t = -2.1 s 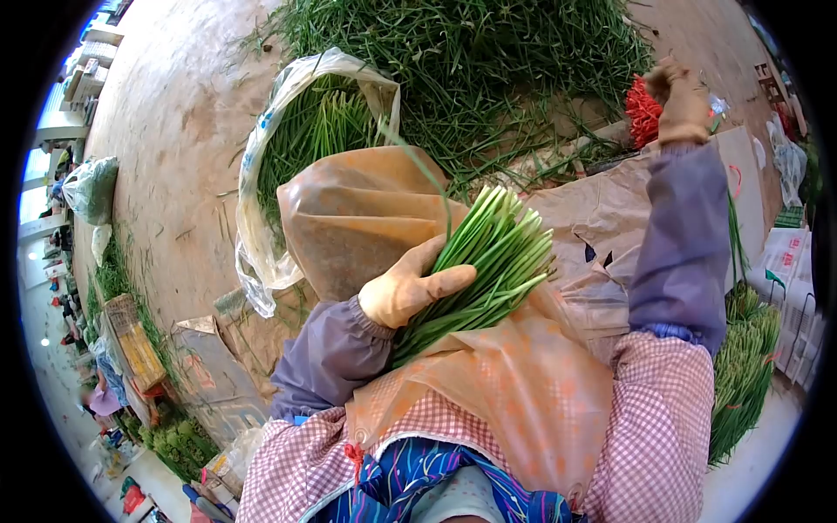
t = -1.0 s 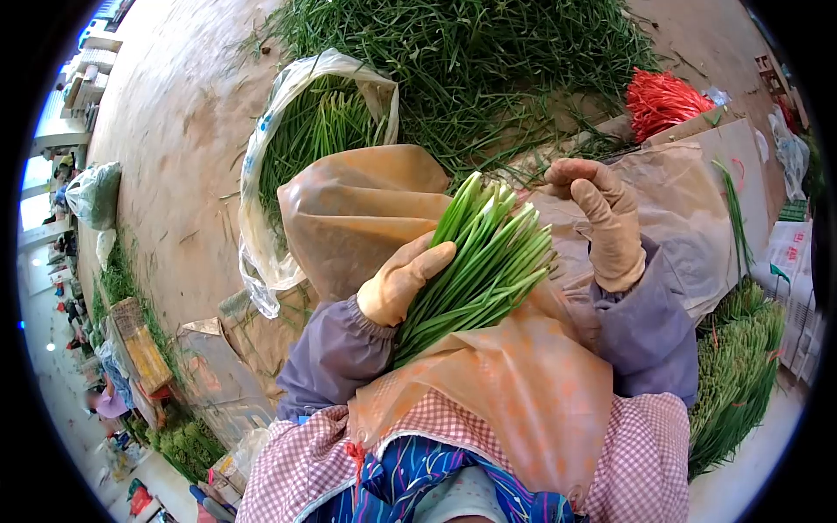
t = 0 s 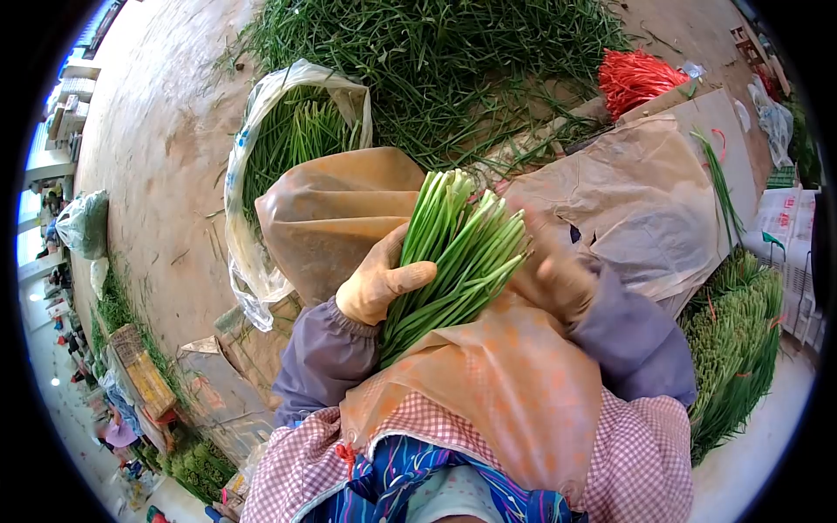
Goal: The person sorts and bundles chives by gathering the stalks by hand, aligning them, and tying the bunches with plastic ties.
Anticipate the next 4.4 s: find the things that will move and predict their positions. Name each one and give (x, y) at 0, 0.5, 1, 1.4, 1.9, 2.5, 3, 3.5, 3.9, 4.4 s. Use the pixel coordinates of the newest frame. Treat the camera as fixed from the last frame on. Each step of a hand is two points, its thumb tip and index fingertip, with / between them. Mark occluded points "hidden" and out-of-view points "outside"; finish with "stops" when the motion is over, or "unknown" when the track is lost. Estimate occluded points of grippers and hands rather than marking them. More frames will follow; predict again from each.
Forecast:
bunch of green chives: (447, 267) (396, 240) hidden hidden hidden hidden hidden hidden hidden (720, 206)
bunch of green chives: hidden hidden hidden hidden hidden (305, 146) (300, 154) (287, 155) (295, 171) (219, 124)
translucent plastic bag of chives: (290, 150) (290, 150) (290, 150) (290, 150) (290, 150) (290, 150) (290, 165) (286, 175) stops
left hand: (436, 270)/(456, 220) (485, 281)/(485, 229) (526, 293)/(535, 255) (299, 199)/(293, 167) (294, 184)/(282, 181) (332, 148)/(309, 129) (320, 142)/(299, 125) (305, 156)/(295, 142) (326, 176)/(297, 153) (226, 181)/(203, 142)
right hand: (549, 247)/(511, 188) (445, 204)/(442, 142) unknown

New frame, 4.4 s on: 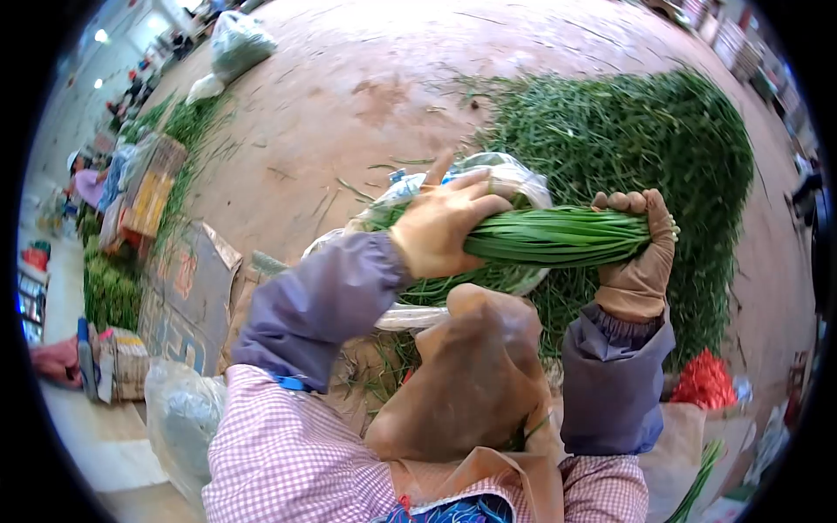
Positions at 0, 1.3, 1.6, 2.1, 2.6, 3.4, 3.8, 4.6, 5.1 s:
bunch of green chives: (549, 237) (511, 395) (505, 398) (502, 398) (503, 407) (492, 381) (509, 401) stops
left hand: (484, 261)/(507, 213) (452, 463)/(477, 433) (443, 462)/(454, 443) (437, 464)/(449, 449) (435, 460)/(447, 432) (429, 446)/(441, 431) (433, 449)/(445, 415) (427, 433)/(450, 393) (416, 426)/(461, 380)
right hand: (658, 195)/(645, 208) (628, 394)/(621, 370) (662, 381)/(649, 379) (673, 393)/(665, 390) (566, 397)/(571, 373) (607, 386)/(620, 363) (581, 376)/(590, 362) (577, 405)/(582, 380) (653, 360)/(659, 349)

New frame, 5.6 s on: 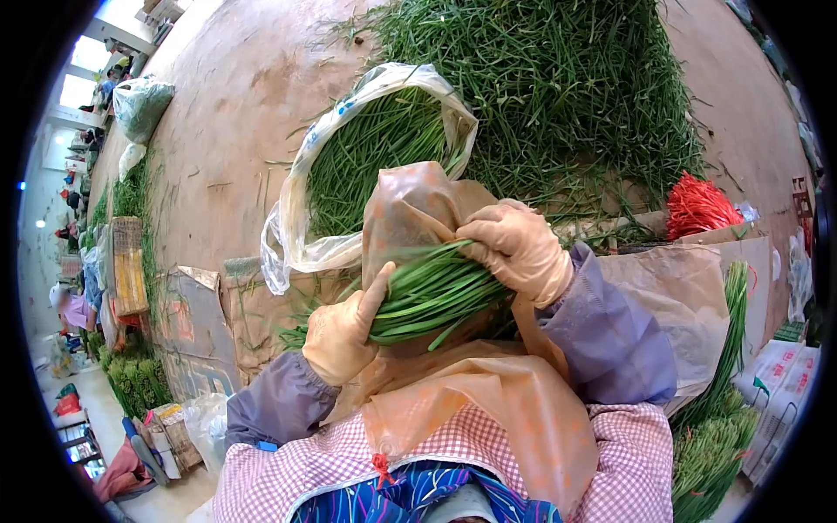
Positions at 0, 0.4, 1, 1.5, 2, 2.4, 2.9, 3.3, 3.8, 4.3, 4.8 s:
bunch of green chives: (434, 290) (468, 288) (466, 278) (485, 307) (507, 314) (497, 312) (486, 308) (482, 308) stops
left hand: (369, 333)/(388, 264) (384, 333)/(411, 283) (389, 331)/(401, 269) (393, 389)/(420, 342) (538, 337)/(548, 284) (531, 324)/(539, 300) (514, 290)/(528, 275) (511, 294)/(524, 254) (487, 287)/(511, 258) (479, 275)/(507, 263) (486, 281)/(515, 264)
right hand: (465, 252)/(469, 240) (641, 164)/(618, 175) (549, 276)/(514, 252) (544, 220)/(530, 199) (590, 227)/(562, 202) (601, 229)/(570, 185) (546, 252)/(544, 245) (512, 270)/(513, 237) (624, 187)/(624, 182) (509, 290)/(508, 267) (529, 279)/(531, 276)

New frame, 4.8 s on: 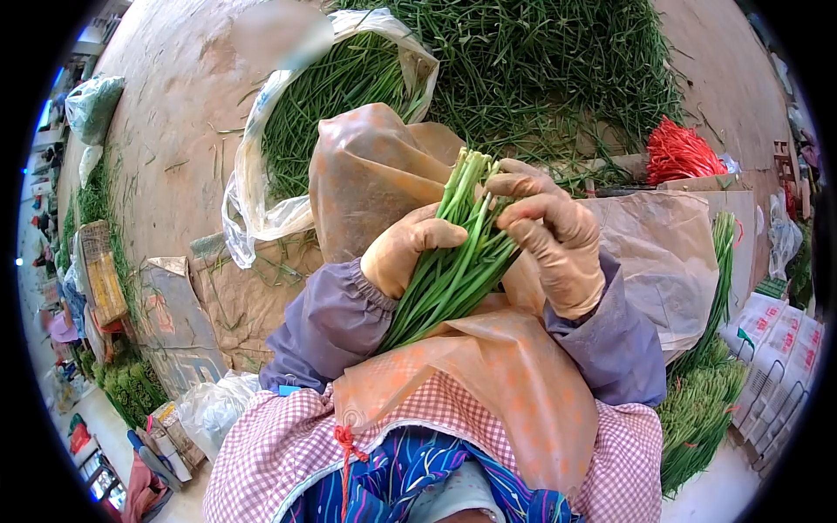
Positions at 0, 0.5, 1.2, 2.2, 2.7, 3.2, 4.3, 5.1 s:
bunch of green chives: (451, 261) (453, 259) (450, 267) (451, 265) (463, 261) (452, 256) (640, 192) (728, 262)
left hand: (457, 233)/(489, 211) (456, 228)/(489, 206) (457, 226)/(487, 210) (456, 220)/(494, 209) (483, 234)/(491, 196) (475, 228)/(484, 197) (658, 54)/(651, 35) (290, 91)/(294, 95)
right hand: (507, 229)/(509, 225) (498, 254)/(496, 227) (725, 225)/(712, 232) (535, 221)/(529, 211) (531, 190)/(517, 155) (526, 174)/(508, 145) (613, 272)/(595, 193) (736, 200)/(752, 176)

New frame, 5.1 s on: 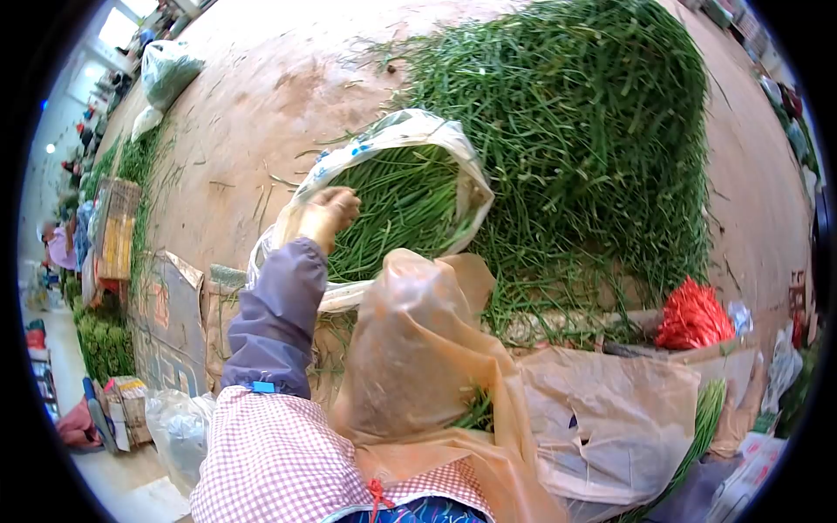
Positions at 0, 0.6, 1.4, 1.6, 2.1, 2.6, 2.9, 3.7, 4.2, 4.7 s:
bunch of green chives: hidden hidden (379, 137) (379, 137) (397, 165) (382, 171) (349, 169) (366, 253) (389, 289) (428, 299)
translucent plastic bag of chives: (386, 207) (369, 177) (389, 192) (385, 198) (390, 216) stops
left hand: (349, 190)/(352, 192) (355, 130)/(348, 117) (351, 146)/(358, 142) (380, 140)/(368, 124) (405, 176)/(406, 152) (395, 182)/(391, 158) (363, 172)/(356, 152) (378, 235)/(383, 223) (405, 285)/(402, 265) (396, 270)/(394, 266)
right hand: (725, 384)/(749, 360) (405, 146)/(403, 132) (441, 123)/(433, 137) (441, 124)/(433, 138) (454, 147)/(442, 164) (462, 160)/(455, 166) (461, 168)/(467, 155) (369, 259)/(372, 240) (408, 290)/(412, 277) (452, 288)/(450, 277)

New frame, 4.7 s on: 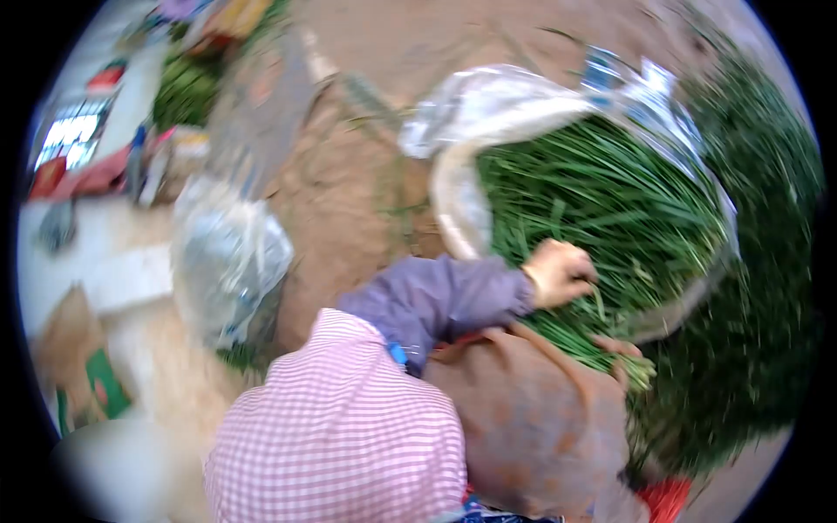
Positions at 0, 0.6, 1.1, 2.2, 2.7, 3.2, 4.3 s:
bunch of green chives: (582, 343) (619, 320) (660, 350) outside (536, 426) (624, 473) (477, 502)
left hand: (587, 293)/(589, 284) (602, 276)/(600, 272) (624, 320)/(639, 298) outside (596, 453)/(576, 439) (600, 508)/(628, 471) (405, 472)/(459, 458)
right hand: (612, 366)/(617, 346) (675, 299)/(676, 270) (728, 347)/(727, 294) outside/(650, 509) (621, 398)/(606, 384) (675, 481)/(685, 446) outside

